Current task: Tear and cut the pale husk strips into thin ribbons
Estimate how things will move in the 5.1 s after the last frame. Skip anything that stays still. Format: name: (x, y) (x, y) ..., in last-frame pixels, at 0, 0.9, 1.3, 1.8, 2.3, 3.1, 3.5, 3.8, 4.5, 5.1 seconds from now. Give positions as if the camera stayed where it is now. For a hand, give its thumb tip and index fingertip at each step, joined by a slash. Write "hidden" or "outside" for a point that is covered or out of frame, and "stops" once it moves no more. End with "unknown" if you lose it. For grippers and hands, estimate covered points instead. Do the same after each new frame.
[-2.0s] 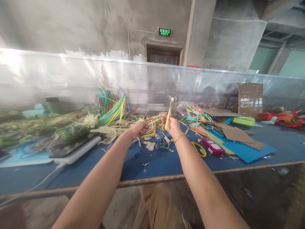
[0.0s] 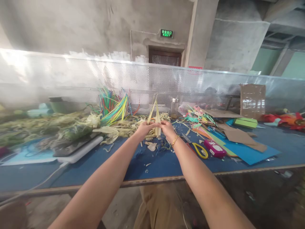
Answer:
bunch of thin pale husk strips: (151, 114) (150, 116) (147, 114) (151, 116) (152, 116) (150, 116) (150, 116) (151, 116) (137, 115) (149, 117)
wide pale husk leaf: (158, 122) (157, 122) (173, 119) (159, 119) (164, 119) (157, 122) (156, 122) (156, 123) (167, 118) (156, 124)
left hand: (158, 124)/(154, 126) (158, 126)/(154, 127) (150, 118)/(146, 122) (158, 126)/(156, 127) (158, 126)/(155, 126) (157, 126)/(154, 127) (156, 126)/(153, 127) (157, 127)/(153, 128) (143, 116)/(143, 117) (155, 122)/(153, 124)
right hand: (156, 124)/(158, 125) (155, 125)/(157, 127) (169, 120)/(169, 121) (159, 122)/(159, 124) (162, 120)/(162, 122) (154, 124)/(157, 125) (153, 125)/(157, 126) (154, 126)/(156, 126) (164, 120)/(166, 122) (155, 125)/(158, 125)

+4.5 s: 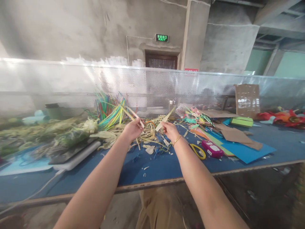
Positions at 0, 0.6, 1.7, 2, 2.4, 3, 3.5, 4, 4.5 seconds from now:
bunch of thin pale husk strips: (134, 118) (146, 120) (148, 120) (149, 120) (145, 118) (148, 122) (158, 124) (166, 123) (169, 121)
wide pale husk leaf: (164, 120) (154, 126) (152, 126) (152, 126) hidden hidden hidden hidden hidden
left hand: (140, 119)/(140, 120) (153, 125)/(151, 126) (154, 129)/(152, 130) (154, 129)/(153, 131) (151, 124)/(149, 126) (153, 127)/(155, 127) (159, 131)/(160, 135) (151, 123)/(158, 128) (158, 128)/(158, 128)
right hand: (161, 122)/(163, 124) (152, 127)/(155, 128) (152, 128)/(154, 130) (153, 130)/(154, 132) (160, 127)/(160, 130) (156, 124)/(155, 126) (158, 119)/(156, 123) (167, 115)/(164, 123) (173, 112)/(167, 120)

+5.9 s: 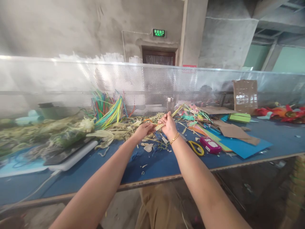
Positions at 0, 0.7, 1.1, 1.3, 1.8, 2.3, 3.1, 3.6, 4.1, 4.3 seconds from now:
scissors with red and yellow handles: (193, 147) (193, 147) (193, 147) (193, 147) (193, 147) (193, 147) (193, 147) (188, 145) (189, 145) (188, 135)
bunch of thin pale husk strips: (167, 119) (163, 120) (162, 120) (161, 120) (144, 117) (139, 111) (137, 115) (128, 113) stops
left hand: (155, 125)/(156, 128) (157, 130)/(154, 133) (158, 133)/(155, 135) (158, 134)/(155, 135) (151, 123)/(149, 124) (150, 121)/(148, 124) (148, 119)/(147, 121) (141, 116)/(140, 118) stops
right hand: (171, 110)/(166, 117) (162, 111)/(161, 120) (159, 112)/(160, 122) (158, 112)/(158, 122) (155, 115)/(152, 120) (148, 126)/(149, 128) (148, 123)/(149, 126) (184, 142)/(188, 141) (189, 148)/(191, 144) (186, 138)/(187, 138)

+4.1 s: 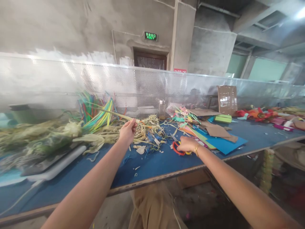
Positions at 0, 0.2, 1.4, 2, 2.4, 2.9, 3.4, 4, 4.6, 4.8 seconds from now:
scissors with red and yellow handles: (179, 146) (177, 137) (133, 145) (134, 144) (134, 144) (150, 143) (175, 145) (182, 144) stops
bunch of thin pale husk strips: (122, 116) (120, 116) (121, 114) (123, 113) (124, 113) (128, 117) (143, 117) (145, 120) (145, 122) (146, 123)
left hand: (136, 119)/(135, 121) (135, 119)/(135, 121) (137, 119)/(137, 121) (138, 120)/(138, 121) (138, 120)/(139, 122) (139, 121)/(139, 122) (149, 129)/(150, 128) (148, 129)/(149, 131) (147, 133)/(147, 135) (146, 133)/(146, 135)
right hand: (180, 149)/(181, 145) (176, 139)/(177, 139) (143, 130)/(135, 141) (147, 127)/(132, 139) (146, 128)/(133, 140) (148, 138)/(151, 140) (170, 139)/(174, 140) (142, 125)/(146, 127) (147, 125)/(148, 128) (147, 125)/(149, 129)

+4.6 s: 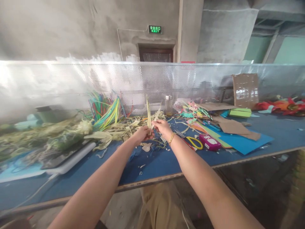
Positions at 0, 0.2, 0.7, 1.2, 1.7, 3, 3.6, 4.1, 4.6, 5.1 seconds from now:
bunch of thin pale husk strips: (150, 118) (150, 119) (152, 119) (155, 117) (154, 118) (159, 119) (163, 118) (160, 118) (151, 118) (140, 116)
left hand: (153, 130)/(153, 132) (152, 130)/(151, 132) (151, 131)/(150, 132) (154, 129)/(151, 132) (152, 127)/(147, 130) (152, 129)/(148, 133) (148, 129)/(144, 133) (143, 127)/(143, 131) (150, 122)/(152, 125) (145, 119)/(145, 119)
right hand: (152, 122)/(153, 124) (151, 121)/(154, 125) (151, 122)/(155, 125) (152, 120)/(156, 125) (150, 126)/(150, 126) (154, 119)/(154, 123) (161, 115)/(161, 117) (165, 114)/(164, 116) (153, 120)/(149, 120) (148, 125)/(142, 123)

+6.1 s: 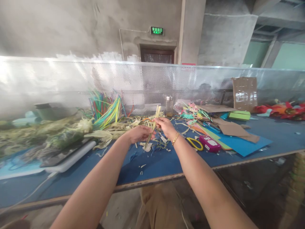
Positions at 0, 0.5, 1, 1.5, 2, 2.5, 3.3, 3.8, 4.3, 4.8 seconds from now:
bunch of thin pale husk strips: (155, 122) (160, 119) (163, 118) (162, 118) (129, 109) (130, 108) (131, 109) (132, 108) stops
left hand: (154, 132)/(155, 133) (155, 128)/(158, 129) (155, 128)/(155, 132) (152, 130)/(152, 131) (134, 115)/(135, 115) (134, 115)/(135, 116) (135, 115)/(136, 116) stops
right hand: (155, 119)/(153, 122) (160, 115)/(158, 118) (162, 114)/(160, 118) (161, 114)/(160, 118) (147, 134)/(147, 134) (135, 150)/(133, 149) (165, 126)/(165, 127) (166, 131)/(169, 131) stops

